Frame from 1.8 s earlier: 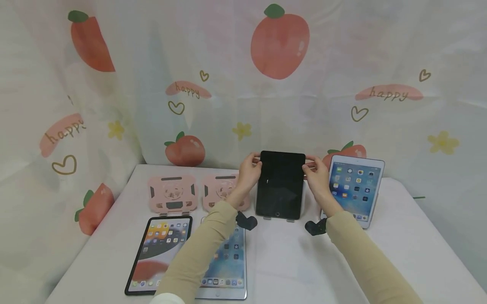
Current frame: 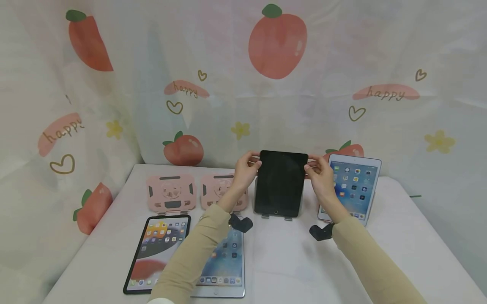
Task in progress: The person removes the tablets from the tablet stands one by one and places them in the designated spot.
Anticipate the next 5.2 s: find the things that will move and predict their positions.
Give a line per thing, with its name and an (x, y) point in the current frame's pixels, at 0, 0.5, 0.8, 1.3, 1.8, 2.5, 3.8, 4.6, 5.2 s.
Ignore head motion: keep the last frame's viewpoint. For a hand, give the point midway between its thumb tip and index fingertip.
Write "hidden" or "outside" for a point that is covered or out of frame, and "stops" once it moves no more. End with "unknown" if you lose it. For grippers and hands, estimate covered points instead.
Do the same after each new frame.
black tablet with dark screen: (281, 184) (281, 184) (283, 186) (285, 191) (285, 205) (287, 228) (285, 251) stops
left hand: (270, 158) (271, 158) (271, 159) (272, 166) (271, 177) (272, 195) (269, 214) (268, 216) (267, 219)
right hand: (314, 161) (316, 161) (319, 162) (322, 167) (323, 178) (322, 196) (315, 216) (313, 221) (310, 224)

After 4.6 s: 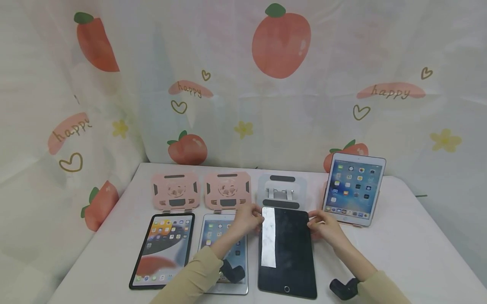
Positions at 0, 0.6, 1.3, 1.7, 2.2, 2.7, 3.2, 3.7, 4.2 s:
left hand: (271, 215) (270, 217) (271, 220) (271, 223) (271, 220) (284, 218) (300, 213) (312, 207) (319, 198)
right hand: (316, 220) (314, 223) (315, 226) (316, 227) (317, 227) (328, 230) (343, 220) (360, 214) (376, 206)

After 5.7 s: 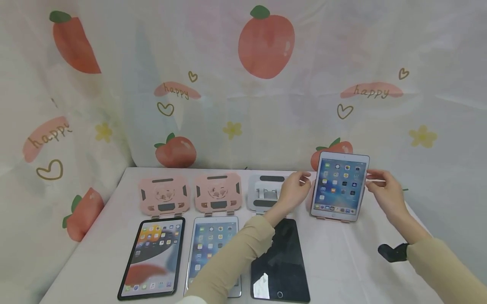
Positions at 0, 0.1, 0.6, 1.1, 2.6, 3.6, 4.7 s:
white tablet with lit screen: (340, 187) (340, 187) (340, 187) (340, 186) (345, 186) (351, 207) (355, 241)
left hand: (318, 178) (318, 176) (323, 168) (326, 163) (333, 162) (337, 179) (335, 206)
right hand: (376, 175) (376, 173) (377, 167) (375, 164) (381, 165) (388, 182) (381, 207)

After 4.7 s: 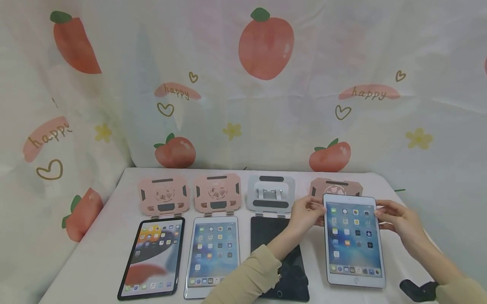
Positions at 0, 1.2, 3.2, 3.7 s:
white tablet with lit screen: (353, 240) (349, 258) (346, 262) (345, 263)
left hand: (333, 206) (327, 225) (323, 234) unknown
right hand: (379, 206) (374, 224) (369, 231) unknown

